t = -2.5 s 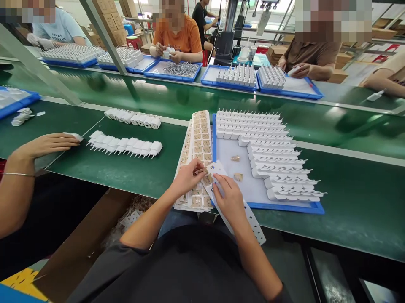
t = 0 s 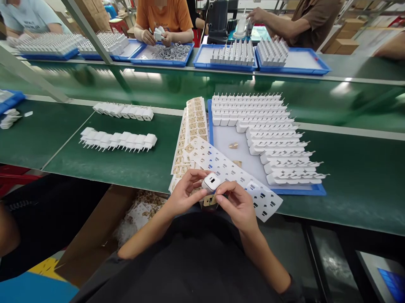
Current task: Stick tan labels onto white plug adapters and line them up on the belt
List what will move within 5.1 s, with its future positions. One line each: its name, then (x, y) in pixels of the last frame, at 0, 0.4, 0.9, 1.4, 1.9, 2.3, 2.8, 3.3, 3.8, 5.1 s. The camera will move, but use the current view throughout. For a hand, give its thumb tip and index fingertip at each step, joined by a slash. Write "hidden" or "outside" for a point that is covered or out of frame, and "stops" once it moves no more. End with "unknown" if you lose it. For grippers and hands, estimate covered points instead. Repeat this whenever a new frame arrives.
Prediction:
nearly empty white label backing sheet: (233, 175) (233, 175) (233, 175) (233, 175) (233, 175) (233, 175) (233, 175) (233, 175) (233, 175) (220, 181)
white plug adapter: (211, 182) (212, 186) (211, 186) (211, 186) (210, 185) (211, 183) (211, 185) (211, 185) (205, 179) (158, 138)
tan label: (209, 200) (215, 188) (214, 187) (214, 187) (213, 186) (212, 187) (212, 189) (212, 187) (208, 199) (237, 168)
right hand: (217, 195)/(217, 196) (224, 185)/(225, 183) (223, 183)/(224, 182) (222, 183)/(223, 182) (218, 182)/(219, 182) (215, 185)/(216, 176) (216, 183)/(210, 179) (216, 184)/(209, 174) (218, 193)/(216, 194) (233, 174)/(230, 165)

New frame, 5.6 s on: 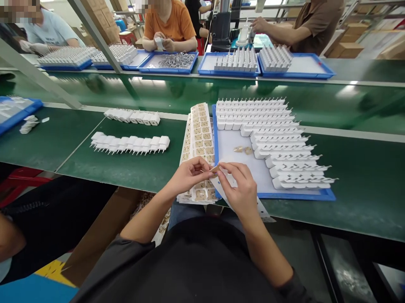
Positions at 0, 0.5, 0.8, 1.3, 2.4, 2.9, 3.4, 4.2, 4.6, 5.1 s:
nearly empty white label backing sheet: (235, 195) (256, 208) (245, 187) (124, 185) hidden hidden (153, 214) stops
white plug adapter: hidden hidden hidden hidden (261, 146) (245, 169) (221, 184) (220, 187) stops
tan label: (213, 169) (214, 183) (215, 192) (234, 178) (246, 202) (250, 199) (218, 205) (224, 190) stops
left hand: (215, 173)/(207, 171) (223, 169)/(213, 178) (201, 162)/(197, 169) (112, 214)/(113, 220) (261, 162)/(266, 147) (249, 178)/(241, 156) (222, 196)/(214, 182) (224, 198)/(219, 180) stops
right hand: (222, 172)/(219, 165) (219, 181)/(213, 179) (222, 194)/(218, 196) (240, 180)/(243, 177) (255, 202)/(253, 204) (257, 198)/(257, 199) (226, 201)/(226, 201) (232, 186)/(233, 186) (232, 186)/(233, 186) (227, 187)/(230, 186)

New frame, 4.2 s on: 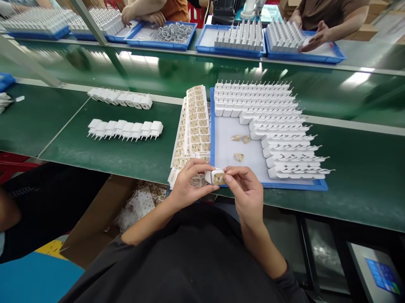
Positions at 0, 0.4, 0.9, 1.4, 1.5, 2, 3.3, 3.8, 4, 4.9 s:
white plug adapter: (215, 177) (214, 177) (214, 177) (213, 175) (213, 173) (212, 174) (137, 164) (161, 130) (146, 134) hidden
tan label: (218, 179) (217, 178) (216, 179) (215, 178) (214, 180) (216, 182) (235, 154) (237, 155) stops
left hand: (218, 187)/(214, 169) (218, 187)/(214, 170) (219, 187)/(215, 171) (218, 186)/(209, 173) (218, 185)/(210, 175) (217, 185)/(211, 184) (138, 168)/(130, 161) (158, 136)/(155, 127) (140, 132)/(143, 126) (91, 119)/(88, 120)
right hand: (227, 176)/(228, 175) (226, 176)/(227, 175) (221, 176)/(225, 175) (227, 171)/(226, 166) (222, 174)/(220, 168) (220, 177)/(220, 174) (236, 158)/(233, 154) (236, 161)/(234, 158) (237, 161)/(235, 158) (179, 141)/(176, 131)

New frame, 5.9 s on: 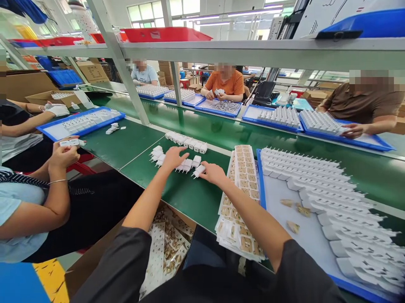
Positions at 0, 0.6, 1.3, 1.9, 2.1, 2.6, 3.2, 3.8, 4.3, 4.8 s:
row of white plug adapters: (179, 162) (178, 164) (167, 158) stops
sheet of tan labels: (246, 185) (246, 185) (246, 185) (247, 186) (249, 187) (253, 185) (259, 188) (270, 193) (249, 208) (252, 214)
left hand: (187, 153)/(185, 148) (187, 169)/(189, 158) (179, 164)/(182, 157) (237, 210)/(240, 207) (235, 211)/(242, 207) (243, 211)/(243, 210) (242, 208)/(234, 212) (253, 226)/(257, 213) (268, 227)/(266, 229) (275, 238)/(267, 222)
right hand: (201, 175)/(201, 166) (201, 176)/(198, 164) (212, 177)/(207, 167) (248, 213)/(245, 204) (247, 214)/(245, 205) (271, 203)/(264, 198) (282, 205)/(275, 202) (293, 204)/(286, 202) (291, 269)/(282, 257) (295, 245)/(293, 235)

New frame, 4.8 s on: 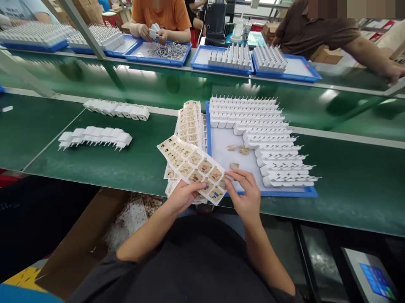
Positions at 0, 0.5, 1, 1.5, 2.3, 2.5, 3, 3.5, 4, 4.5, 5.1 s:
sheet of tan labels: (194, 167) (195, 163) (190, 159) stops
tan label: (224, 182) (224, 182) (241, 186) (267, 204) (265, 203) (280, 210) (267, 197) (251, 179) (226, 184) (203, 207) (209, 210)
white plug adapter: hidden hidden hidden (273, 179) (276, 185) (276, 188) (261, 179) (225, 188) (202, 178) (192, 177) (199, 189)
left hand: (208, 181)/(208, 169) (206, 172)/(208, 163) (215, 170)/(210, 190) (272, 189)/(273, 173) (261, 179)/(270, 178) (270, 185)/(279, 185) (257, 191)/(258, 171) (226, 202)/(225, 184) (201, 189)/(200, 174) (195, 186)/(197, 171) (203, 202)/(199, 181)
right hand: (228, 180)/(226, 172) (227, 178)/(225, 176) (252, 190)/(250, 189) (277, 205)/(277, 205) (276, 201)/(275, 201) (292, 209)/(291, 211) (275, 197)/(276, 195) (255, 180)/(257, 178) (231, 186)/(231, 185) (212, 200)/(210, 201) (215, 200)/(215, 202)

